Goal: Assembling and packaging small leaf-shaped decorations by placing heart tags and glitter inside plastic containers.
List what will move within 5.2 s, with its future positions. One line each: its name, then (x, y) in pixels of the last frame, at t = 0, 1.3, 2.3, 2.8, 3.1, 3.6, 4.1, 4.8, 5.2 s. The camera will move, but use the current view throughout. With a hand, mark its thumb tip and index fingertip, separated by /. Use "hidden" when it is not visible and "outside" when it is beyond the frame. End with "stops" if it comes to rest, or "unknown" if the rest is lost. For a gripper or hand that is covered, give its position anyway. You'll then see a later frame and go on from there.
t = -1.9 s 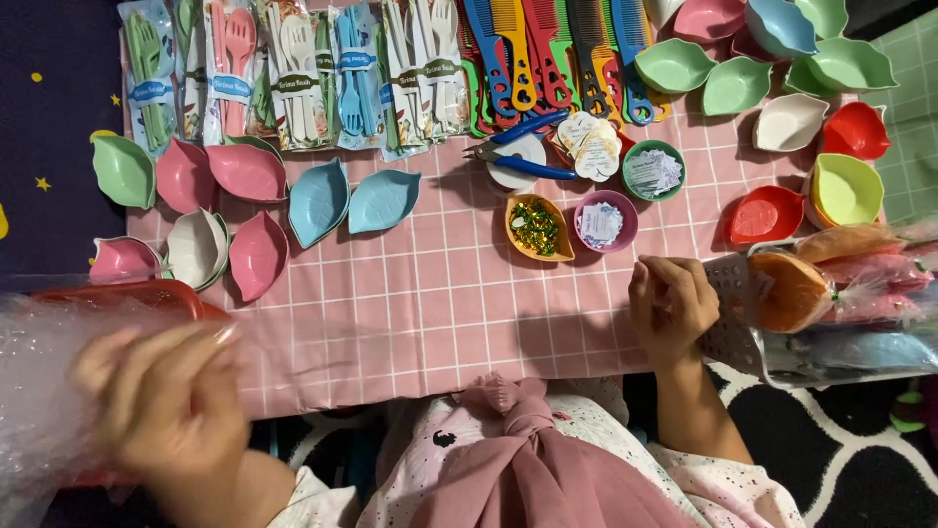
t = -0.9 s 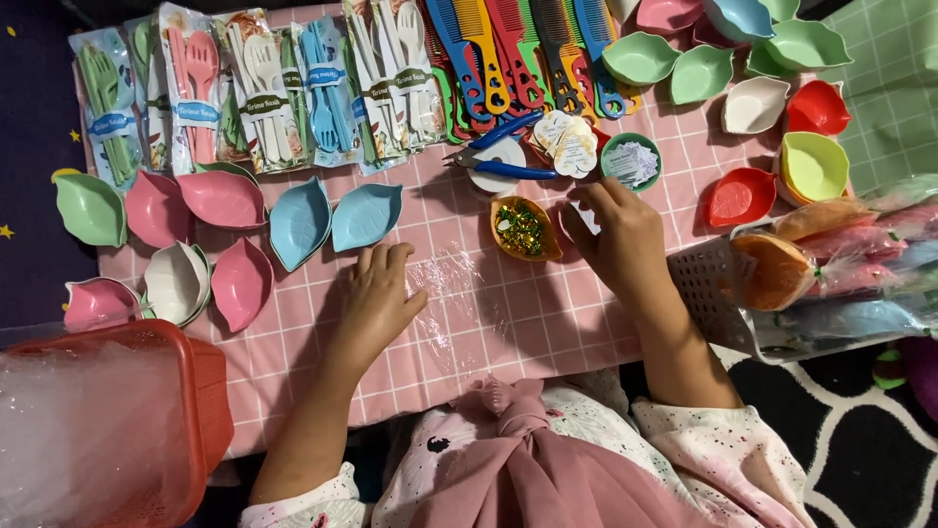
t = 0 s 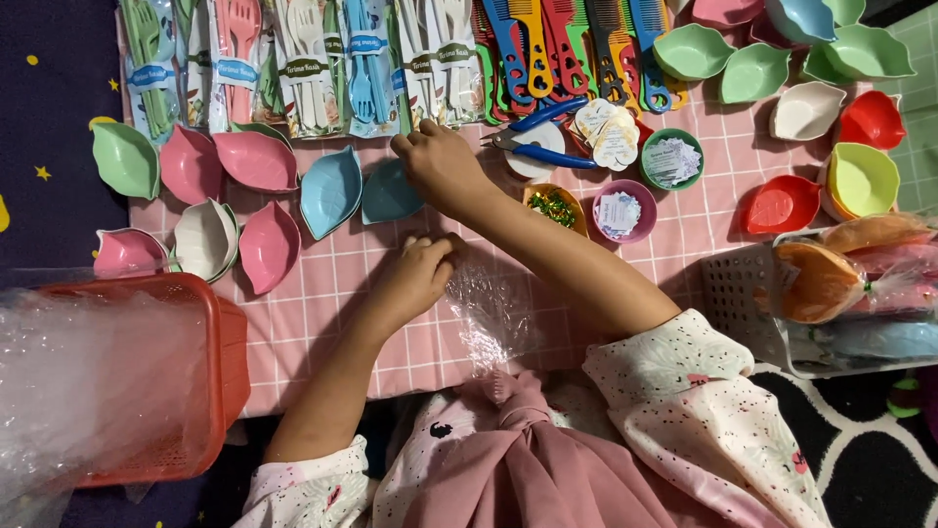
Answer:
blue leaf-shaped dish: (390, 192) (465, 276) (478, 258) (476, 256) (478, 255) (479, 255) (482, 257) stops
clear plastic bag: (487, 308) (451, 303) (471, 273) (468, 272) (469, 272) (470, 272) (471, 274) stops
heart-shaped paper tag: hidden hidden hidden (616, 147) (612, 136) (621, 124) (609, 128) (494, 211) (490, 244)
left hand: (447, 265)/(450, 261) (456, 246)/(462, 245) (458, 239)/(485, 226) (460, 240)/(475, 223) (462, 240)/(479, 222) (464, 240)/(479, 223) (466, 239)/(475, 224) (455, 239)/(470, 247) (474, 236)/(493, 245)
right hand: (413, 160)/(406, 156) (469, 232)/(461, 233) (627, 132)/(638, 114) (610, 162)/(637, 131) (615, 149)/(633, 122) (624, 143)/(629, 104) (623, 121)/(633, 111) (488, 186)/(472, 187) (478, 218)/(465, 218)

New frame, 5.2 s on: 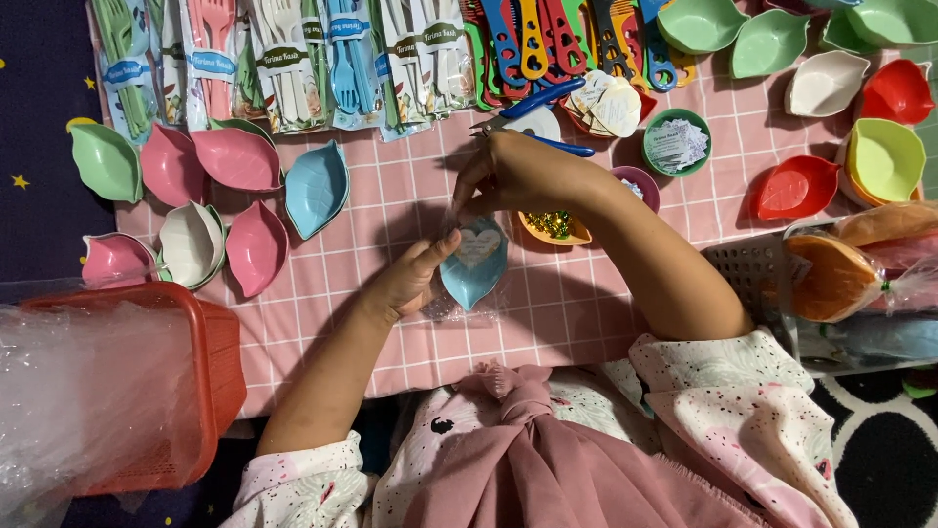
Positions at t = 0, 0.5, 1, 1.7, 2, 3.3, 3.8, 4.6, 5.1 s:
blue leaf-shaped dish: (473, 261) (463, 241) (489, 210) (508, 203) (516, 224) (513, 224) (519, 214) (500, 211) (510, 212)
clear plastic bag: (469, 270) (460, 245) (489, 198) (508, 185) (516, 211) (513, 213) (517, 208) (500, 199) (508, 199)
heart-shaped paper tag: (478, 243) (458, 242) (487, 221) (494, 224) (499, 242) (499, 242) (502, 229) (499, 225) (510, 226)
left hand: (463, 233)/(485, 240) (436, 231)/(464, 189) (448, 185)/(474, 150) (474, 149)/(502, 139) (515, 178)/(512, 200) (515, 177)/(529, 170) (515, 188)/(518, 166) (491, 165)/(493, 159) (493, 171)/(498, 154)
right hand: (465, 216)/(451, 217) (480, 200)/(470, 190) (514, 188)/(531, 172) (559, 122)/(558, 87) (533, 169)/(521, 149) (531, 176)/(523, 165) (538, 179)/(523, 174) (525, 181)/(512, 172) (523, 169)/(497, 155)

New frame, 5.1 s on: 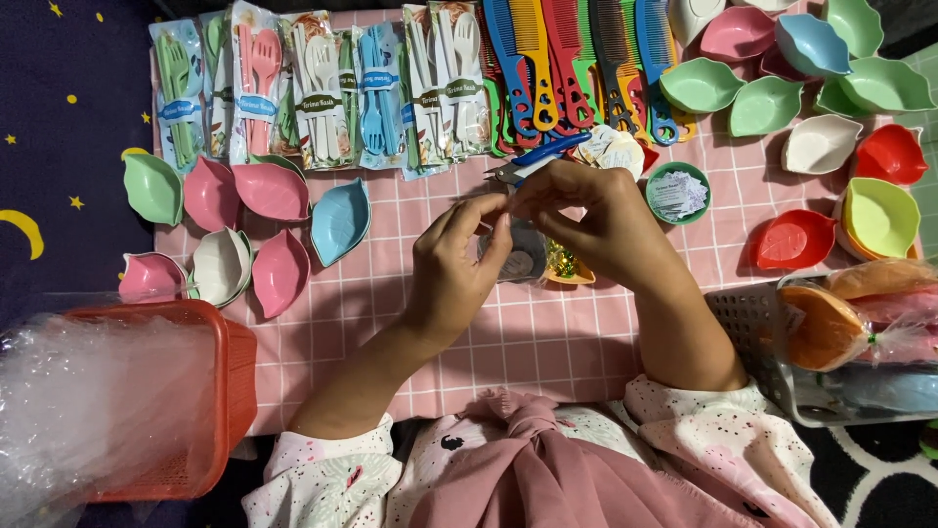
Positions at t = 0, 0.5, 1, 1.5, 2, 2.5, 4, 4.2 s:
blue leaf-shaped dish: (516, 252) (512, 258) (509, 236) (506, 238) (493, 248) (485, 243) (493, 246) (505, 261)
clear plastic bag: (514, 241) (512, 245) (507, 228) (506, 229) (496, 237) (488, 235) (494, 240) (505, 254)
heart-shaped paper tag: (516, 265) (510, 274) (507, 244) (511, 250) (496, 262) (489, 258) (496, 258) (503, 277)
left hand: (502, 216)/(507, 201) (499, 214)/(501, 203) (487, 198)/(489, 201) (498, 212)/(501, 193) (496, 211)/(497, 203) (489, 202)/(491, 206) (498, 207)/(498, 204) (496, 214)/(501, 220)
right hand: (529, 215)/(506, 201) (517, 203)/(497, 200) (506, 220)/(501, 217) (514, 203)/(503, 201) (514, 215)/(500, 194) (516, 220)/(498, 211) (498, 212)/(488, 199) (508, 231)/(504, 222)

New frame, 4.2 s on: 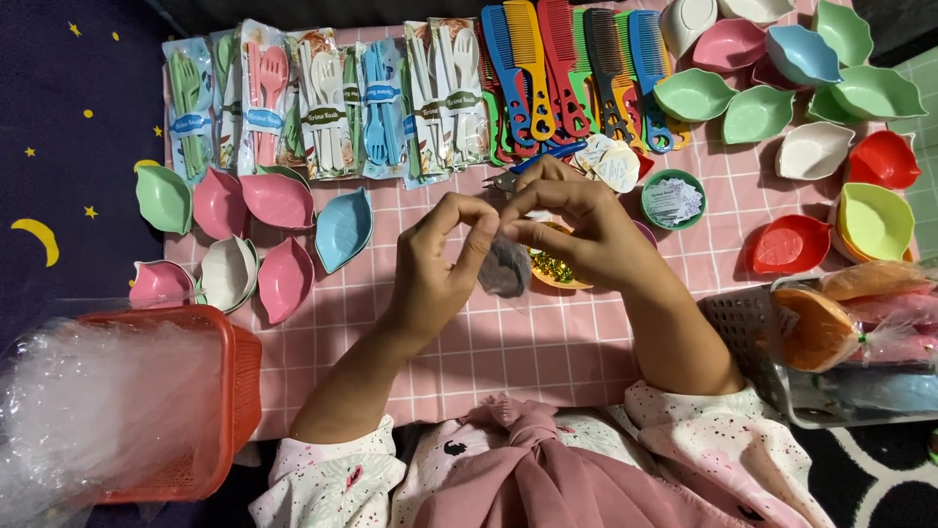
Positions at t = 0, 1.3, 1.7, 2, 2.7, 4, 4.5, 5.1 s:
blue leaf-shaped dish: (501, 264) (491, 276) (485, 292) (485, 294) (486, 296) (484, 295) (493, 301) (501, 304)
clear plastic bag: (501, 257) (491, 276) (485, 292) (485, 294) (485, 297) (483, 297) (490, 302) (499, 307)
heart-shaped paper tag: (500, 279) (483, 291) (479, 306) (480, 306) (478, 309) (477, 308) (484, 312) (494, 318)
left hand: (493, 219)/(498, 224) (510, 223)/(518, 231) (494, 244)/(502, 258) (497, 249)/(506, 261) (505, 255)/(514, 266) (503, 255)/(512, 266) (514, 259)/(522, 269) (525, 266)/(535, 277)
right hand: (505, 234)/(500, 226) (549, 254)/(548, 244) (564, 259)/(568, 254) (565, 264)/(569, 257) (569, 253)/(566, 242) (570, 270)/(571, 261) (574, 260)/(570, 252) (566, 270)/(560, 251)

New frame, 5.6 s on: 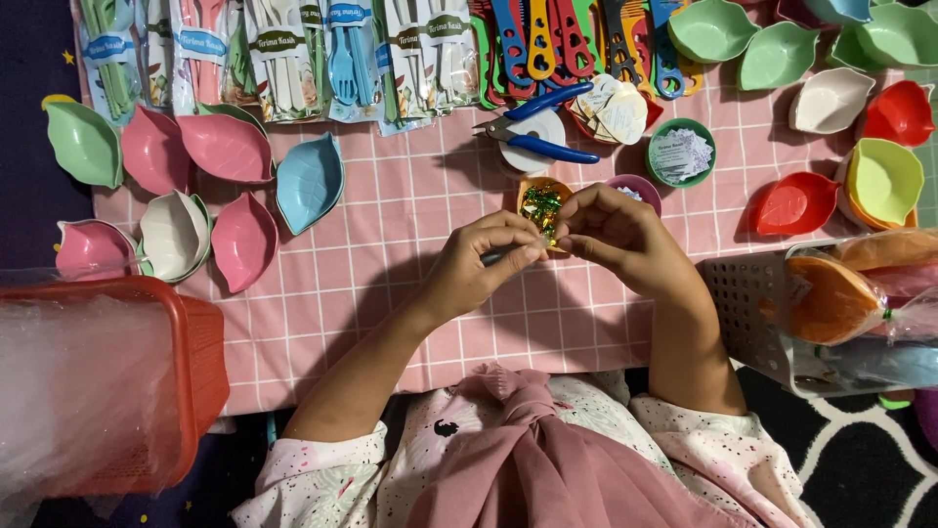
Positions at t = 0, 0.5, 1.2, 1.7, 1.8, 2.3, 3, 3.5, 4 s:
blue leaf-shaped dish: (495, 270) (496, 266) (498, 254) (498, 266) (504, 269) (509, 272) (509, 273) (501, 281) (502, 294)
clear plastic bag: (496, 272) (502, 266) (497, 258) (500, 273) (503, 275) (509, 278) (509, 278) (504, 281) (505, 296)
gold twist tie: (553, 242) (548, 251) (538, 235) (512, 250) (514, 249) (517, 246) hidden hidden hidden
left hand: (536, 253)/(543, 257) (538, 259)/(542, 265) (510, 230)/(516, 230) (516, 238)/(524, 232) (517, 238)/(524, 232) (516, 250)/(525, 234) (514, 256)/(521, 246) (514, 268)/(521, 248) (520, 282)/(531, 284)
right hand: (561, 246)/(556, 215) (548, 245)/(546, 245) (558, 233)/(559, 231) (513, 258)/(515, 254) (510, 255)/(515, 253) (518, 250)/(518, 250) (525, 247)/(519, 240) (516, 272)/(518, 261) (524, 287)/(523, 276)

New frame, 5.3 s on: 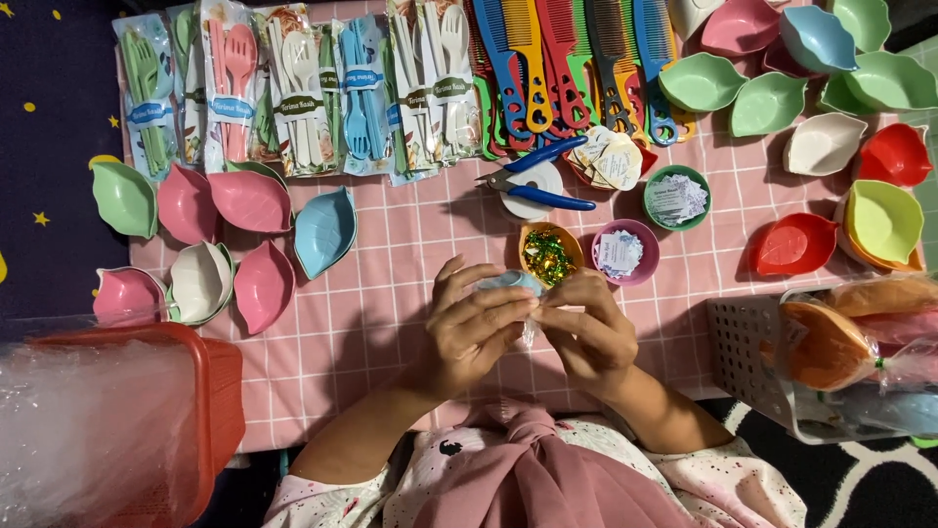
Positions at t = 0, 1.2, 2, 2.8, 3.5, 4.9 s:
blue leaf-shaped dish: (507, 290) (513, 316) (531, 318) (535, 318) (530, 318) (513, 315)
clear plastic bag: (517, 305) (513, 319) (530, 321) (532, 322) (527, 321) (513, 320)
heart-shaped paper tag: hidden (511, 333) (528, 330) (531, 334) (525, 331) hidden
left hand: (527, 324)/(534, 307) (528, 297)/(527, 290) (514, 284)/(519, 278) (513, 285)/(522, 279) (517, 286)/(514, 286) (530, 291)/(530, 283)
right hand: (541, 312)/(534, 316) (535, 287)/(532, 284) (518, 298)/(521, 284) (521, 294)/(524, 289) (518, 293)/(520, 289) (527, 284)/(523, 286)

